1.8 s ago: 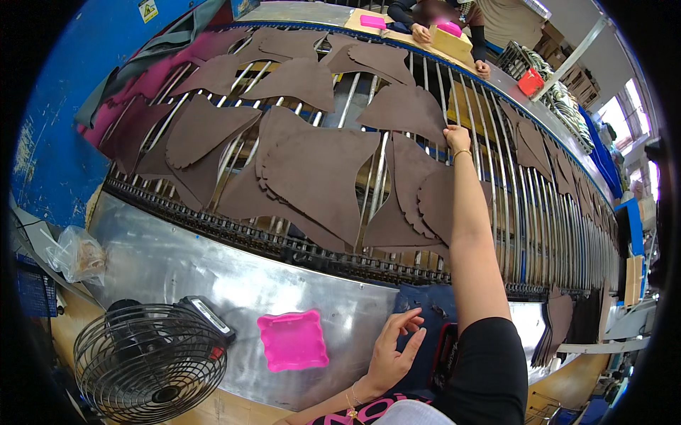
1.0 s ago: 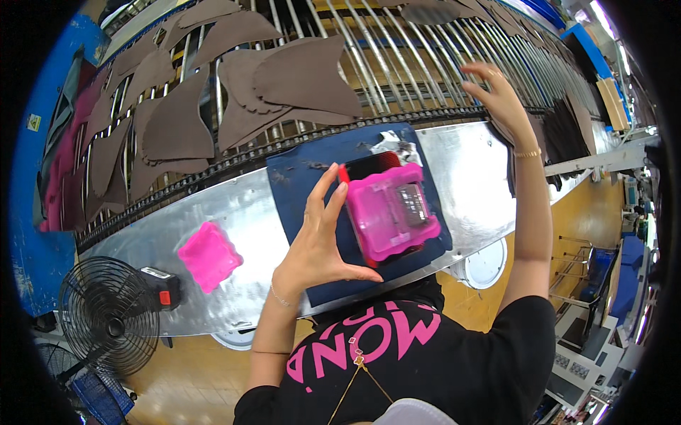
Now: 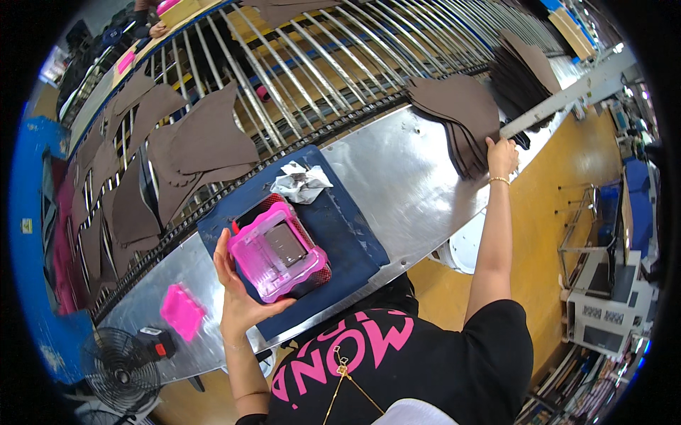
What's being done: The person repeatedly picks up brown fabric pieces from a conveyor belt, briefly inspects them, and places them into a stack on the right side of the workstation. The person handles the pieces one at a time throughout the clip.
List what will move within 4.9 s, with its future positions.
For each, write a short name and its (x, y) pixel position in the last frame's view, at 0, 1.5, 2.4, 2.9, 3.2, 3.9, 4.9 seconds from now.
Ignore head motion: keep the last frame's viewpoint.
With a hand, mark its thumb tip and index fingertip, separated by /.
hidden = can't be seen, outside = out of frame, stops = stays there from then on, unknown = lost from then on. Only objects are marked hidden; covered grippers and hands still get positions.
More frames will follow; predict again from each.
brown scalloped fabric piece: (460, 104) (211, 159) (369, 60) (289, 96) (275, 103) stops
brown scalloped fabric piece: hidden (459, 104) (459, 104) (459, 104) (459, 104) (462, 104) (181, 192)
left hand: (294, 303)/(212, 250) (136, 321)/(131, 310) (250, 197)/(240, 186) (171, 263)/(161, 251) (169, 248)/(160, 233) (177, 250)/(164, 234) (122, 296)/(118, 283)
right hand: (487, 138)/(501, 143) (286, 225)/(281, 218) (448, 92)/(441, 81) (337, 86)/(342, 78) (466, 118)/(478, 113) (484, 140)/(500, 142) (292, 223)/(284, 206)

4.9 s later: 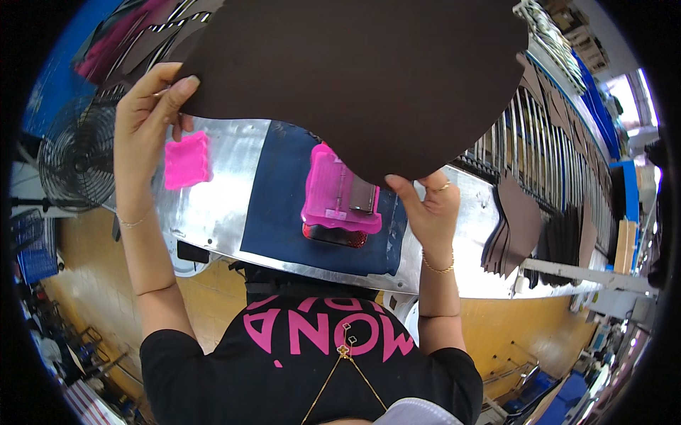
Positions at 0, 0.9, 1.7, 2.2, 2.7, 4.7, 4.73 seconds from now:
brown scalloped fabric piece: (362, 74) (502, 240) (398, 70) (358, 74) stops
brown scalloped fabric piece: (519, 218) (519, 218) (519, 218) (519, 218) (525, 217) (520, 153) (512, 144)
left hand: (189, 85)/(194, 73) (395, 196)/(394, 191) (243, 47)/(235, 22) (240, 76)/(233, 48) (268, 77)/(266, 45) (543, 73)/(544, 67) (544, 69)/(546, 63)
right hand: (387, 182)/(396, 166) (504, 283)/(511, 274) (422, 102)/(426, 97) (486, 153)/(489, 154) (516, 255)/(528, 263) (552, 221)/(558, 213) (539, 205)/(546, 197)

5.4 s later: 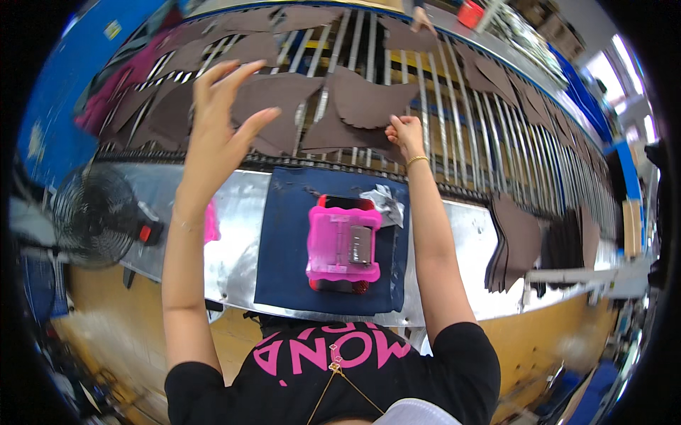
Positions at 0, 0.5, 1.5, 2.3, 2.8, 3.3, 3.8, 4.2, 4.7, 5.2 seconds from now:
brown scalloped fabric piece: (367, 101) (342, 96) stops
brown scalloped fabric piece: (518, 234) (521, 233) (490, 236) (486, 236) (478, 152) (292, 211) (409, 254) (508, 220) (388, 97) (354, 112)
brown scalloped fabric piece: hidden hidden hidden hidden (453, 256) (453, 256) (453, 256) (453, 256) (481, 232) (500, 214)
left hand: (271, 112)/(258, 64) (265, 155)/(258, 123) (299, 170)/(302, 143) (302, 185)/(306, 157) (320, 159)/(319, 135) (179, 183)/(178, 163) (307, 224)/(305, 218) (448, 215)/(435, 199) (349, 100)/(345, 91) (327, 112)/(309, 105)
right hand: (393, 115)/(399, 117) (511, 264)/(520, 275) (494, 278)/(507, 278) (490, 274)/(502, 274) (518, 222)/(527, 212) (359, 230)/(364, 219) (446, 257)/(440, 249) (547, 272)/(545, 268) (493, 263)/(509, 263) (519, 247)/(522, 247)

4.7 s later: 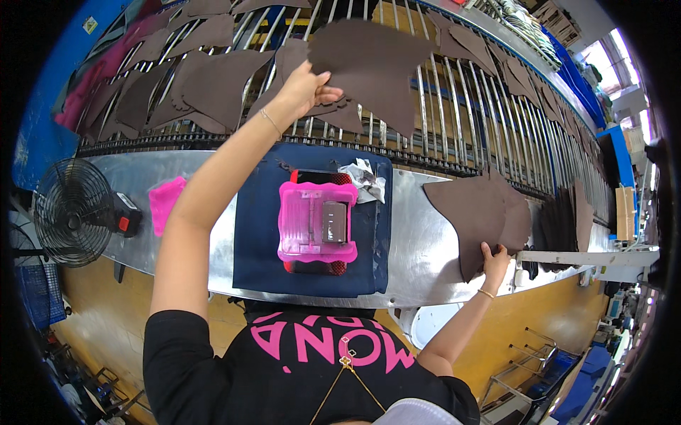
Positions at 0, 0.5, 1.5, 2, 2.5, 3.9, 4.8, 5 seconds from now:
brown scalloped fabric piece: (370, 66) (333, 84) (318, 84) (308, 84) stops
brown scalloped fabric piece: (471, 212) (493, 194) (335, 126) (463, 230) (451, 115) (436, 130) stops
brown scalloped fabric piece: (517, 218) (517, 218) (517, 218) (517, 218) (517, 218) (520, 212) (270, 118) (292, 124)
left hand: (331, 71)/(328, 63) (308, 85)/(290, 79) (193, 193)/(196, 184) (338, 212)/(338, 201) (308, 146)/(314, 128) (256, 155)/(260, 135) (154, 179)/(155, 166) (172, 193)/(170, 193)
right hand: (484, 245)/(501, 246) (512, 231)/(515, 231) (381, 215)/(382, 213) (474, 246)/(476, 243) (491, 159)/(491, 152) (526, 232)/(528, 237) (340, 212)/(348, 204) (354, 218)/(356, 211)

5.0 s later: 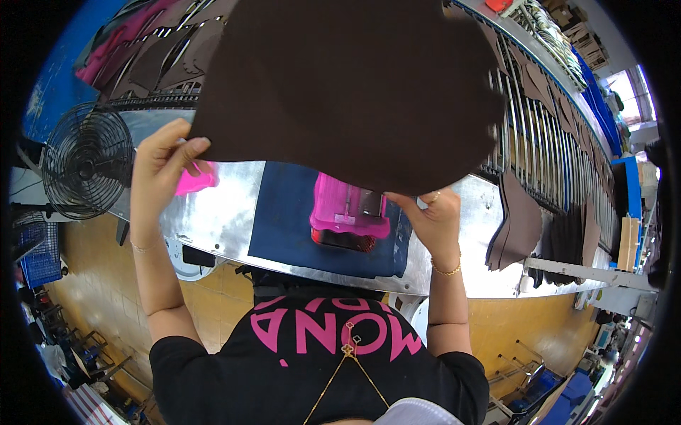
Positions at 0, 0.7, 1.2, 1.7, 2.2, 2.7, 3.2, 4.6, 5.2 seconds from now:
brown scalloped fabric piece: (351, 90) (525, 223) (495, 56) (441, 76) (400, 101) stops
brown scalloped fabric piece: (520, 218) (520, 218) (520, 218) (520, 218) (534, 213) (532, 215) (489, 90) (548, 207) (425, 65)
left hand: (206, 142)/(204, 143) (402, 198)/(399, 191) (401, 6)/outside (266, 45)/(256, 20) (258, 77)/(255, 55) (289, 90)/(288, 62) (320, 85)/(325, 57) (495, 133)/(504, 129) outside
right hand: (390, 194)/(394, 188) (523, 268)/(523, 266) (520, 122)/(524, 119) (439, 111)/(444, 112) (508, 221)/(520, 232) (525, 242)/(530, 244) (509, 182)/(511, 164) (556, 253)/(559, 249) (433, 96)/(432, 93)

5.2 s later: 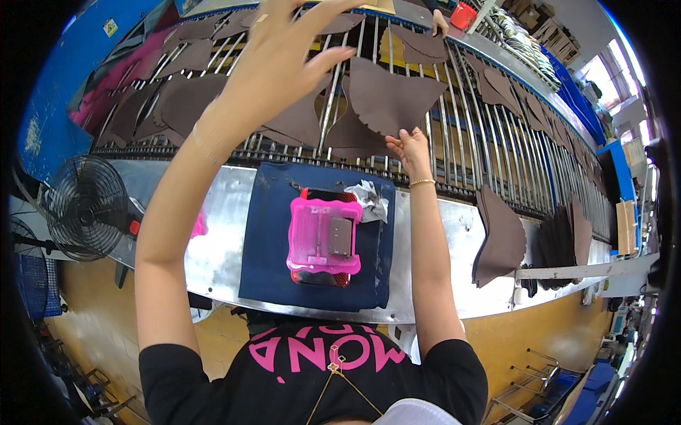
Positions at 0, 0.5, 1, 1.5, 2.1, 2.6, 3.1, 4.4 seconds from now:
brown scalloped fabric piece: (390, 99) (365, 107) stops
brown scalloped fabric piece: (501, 234) (501, 234) (500, 235) (499, 231) (518, 168) (309, 135) (342, 200) (234, 31)
left hand: (349, 44)/(360, 5) (280, 114)/(279, 73) (310, 137)/(312, 95) (299, 147)/(302, 107) (356, 152)/(360, 110) (185, 153)/(190, 145) (246, 212)/(244, 209) (203, 179)/(205, 170)
right hand: (402, 129)/(400, 126) (462, 187)/(467, 193) (500, 256)/(512, 268) (506, 254)/(518, 264) (546, 221)/(551, 215) (355, 218)/(360, 210) (403, 240)/(402, 235) (279, 39)/(280, 38)

